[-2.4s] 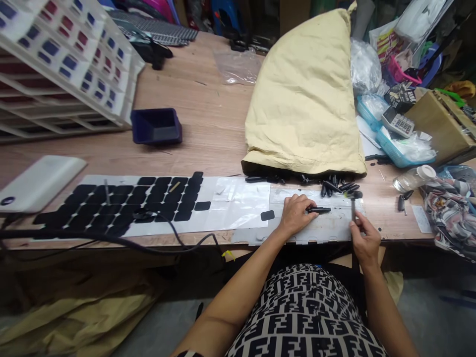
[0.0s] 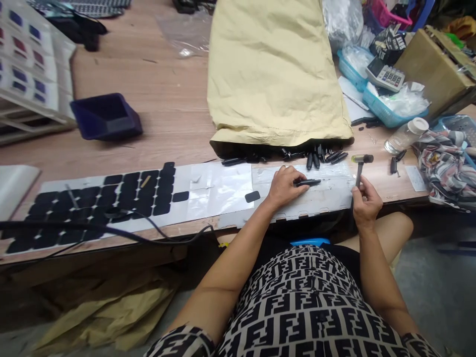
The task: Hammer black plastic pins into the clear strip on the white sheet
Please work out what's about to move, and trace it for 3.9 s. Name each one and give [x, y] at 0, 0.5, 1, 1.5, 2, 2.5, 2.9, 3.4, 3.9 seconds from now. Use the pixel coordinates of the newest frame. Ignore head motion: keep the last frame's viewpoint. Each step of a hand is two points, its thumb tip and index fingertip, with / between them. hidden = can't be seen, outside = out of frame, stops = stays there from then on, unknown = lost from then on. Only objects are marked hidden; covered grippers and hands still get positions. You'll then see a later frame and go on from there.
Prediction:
small hammer: [358, 178] [316, 194] [322, 194] [353, 173] [348, 175] [348, 173] [347, 173] [349, 173] [323, 194]
black plastic pin: hidden hidden hidden hidden hidden [287, 153] [285, 156] [309, 183] [308, 183]
left hand: [307, 185]/[305, 180] [307, 184]/[304, 181] [308, 184]/[305, 181] [310, 191]/[307, 187] [313, 223]/[314, 219] [295, 155]/[290, 163] [291, 166]/[287, 172] [309, 187]/[307, 181] [308, 187]/[308, 182]
right hand: [355, 187]/[359, 175] [319, 205]/[314, 190] [324, 202]/[321, 189] [352, 174]/[352, 165] [346, 178]/[348, 167] [346, 178]/[348, 168] [346, 178]/[347, 168] [347, 179]/[349, 168] [326, 206]/[321, 191]

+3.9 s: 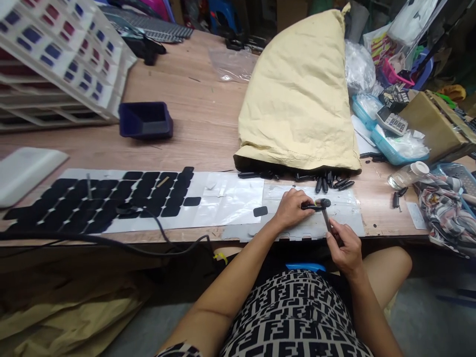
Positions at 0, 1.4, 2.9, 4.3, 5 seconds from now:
small hammer: [327, 221] [343, 211] [342, 214] [348, 208] [347, 207]
black plastic pin: hidden hidden [308, 209] [311, 220] hidden
left hand: [312, 211]/[312, 206] [312, 252]/[314, 248] [309, 212]/[309, 208] [313, 225]/[311, 221] [319, 242]/[318, 235]
right hand: [329, 233]/[326, 218] [342, 218]/[343, 206] [342, 222]/[343, 209] [347, 213]/[348, 202] [347, 214]/[347, 203]

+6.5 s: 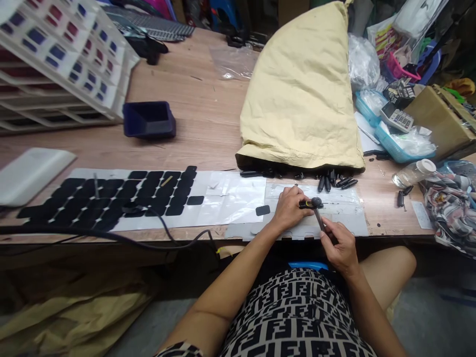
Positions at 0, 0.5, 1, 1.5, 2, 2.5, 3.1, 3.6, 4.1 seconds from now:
small hammer: [321, 222] [324, 219] [350, 205] [347, 206] [347, 207] [347, 207] [323, 217] [325, 215] [353, 204]
black plastic pin: [321, 183] [321, 183] [321, 183] [321, 183] [321, 183] [312, 195] [309, 202] [309, 202] [314, 205]
left hand: [312, 211]/[309, 204] [312, 210]/[310, 204] [313, 212]/[310, 208] [314, 250]/[319, 245] [323, 214]/[320, 213] [309, 200]/[309, 197] [309, 205]/[308, 200] stops
right hand: [324, 232]/[319, 217] [326, 230]/[323, 214] [349, 211]/[350, 200] [346, 212]/[346, 201] [346, 213]/[346, 202] [346, 213]/[346, 202] [326, 227]/[322, 212] [327, 225]/[325, 210] [353, 208]/[354, 198]

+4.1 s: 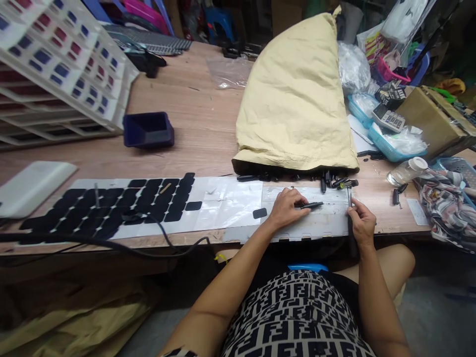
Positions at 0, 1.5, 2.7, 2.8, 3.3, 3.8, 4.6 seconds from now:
small hammer: [350, 203] [346, 205] [327, 218] [330, 216] [347, 205] stops
black plastic pin: hidden [313, 202] [311, 203] [312, 204] [317, 219] hidden hidden
black plastic pin: hidden [317, 181] [317, 181] [317, 181] [317, 181] [317, 181] [314, 200]
left hand: [307, 208]/[306, 205] [310, 206]/[309, 203] [312, 206]/[312, 202] [312, 206]/[311, 202] [316, 223]/[316, 217] [323, 237]/[323, 227] [314, 203]/[310, 201]
right hand: [349, 207]/[350, 197] [346, 210]/[345, 200] [330, 227]/[326, 213] [333, 225]/[329, 212] [344, 210]/[346, 199] stops

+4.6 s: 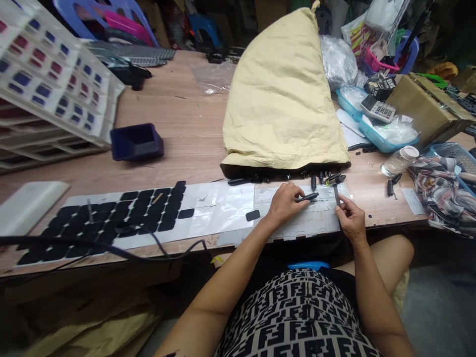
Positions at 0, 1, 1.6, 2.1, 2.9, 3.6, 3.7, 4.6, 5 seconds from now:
small hammer: [338, 199] [315, 215] [328, 207] [338, 200] [336, 199] [324, 209] [316, 213] [328, 205] [338, 200]
black plastic pin: [306, 197] [303, 201] [304, 202] [308, 227] hidden hidden hidden hidden hidden
black plastic pin: [313, 182] [313, 182] [313, 182] [313, 182] [311, 180] [305, 203] [303, 204] [304, 203] [312, 233]
left hand: [307, 200]/[303, 198] [303, 205]/[304, 200] [304, 205]/[305, 201] [310, 233]/[311, 226] [312, 185]/[308, 186] [301, 206]/[301, 201] [301, 206]/[301, 200] [300, 207]/[301, 201] [309, 236]/[310, 230]
right hand: [337, 207]/[336, 195] [319, 223]/[312, 209] [330, 216]/[326, 203] [337, 206]/[336, 196] [336, 208]/[336, 196] [327, 218]/[323, 204] [320, 222]/[315, 209] [330, 214]/[327, 201] [338, 207]/[337, 197]

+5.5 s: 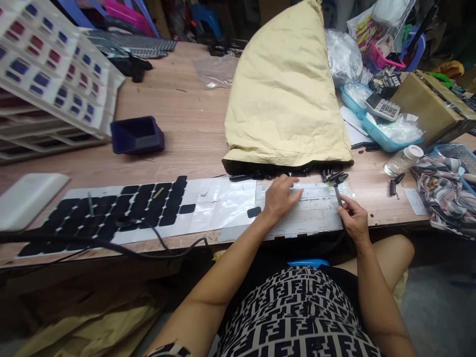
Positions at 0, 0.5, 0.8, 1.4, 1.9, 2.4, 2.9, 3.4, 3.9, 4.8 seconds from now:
small hammer: [339, 198] [339, 200] [338, 200] [322, 210] [323, 210] [344, 198] [341, 199] stops
black plastic pin: hidden [282, 177] [298, 202] [303, 200] [303, 200] [306, 202] hidden hidden hidden hidden
left hand: [300, 190]/[300, 184] [287, 179]/[284, 181] [293, 208]/[293, 204] [303, 202]/[305, 197] [304, 203]/[305, 198] [306, 206]/[307, 201] [314, 243]/[320, 238] [314, 238]/[319, 238] [306, 202]/[307, 196] [307, 206]/[305, 201]
right hand: [339, 207]/[339, 196] [339, 208]/[338, 197] [339, 208]/[338, 196] [325, 220]/[320, 206] [326, 220]/[321, 206] [343, 204]/[343, 193] [341, 206]/[341, 196] stops

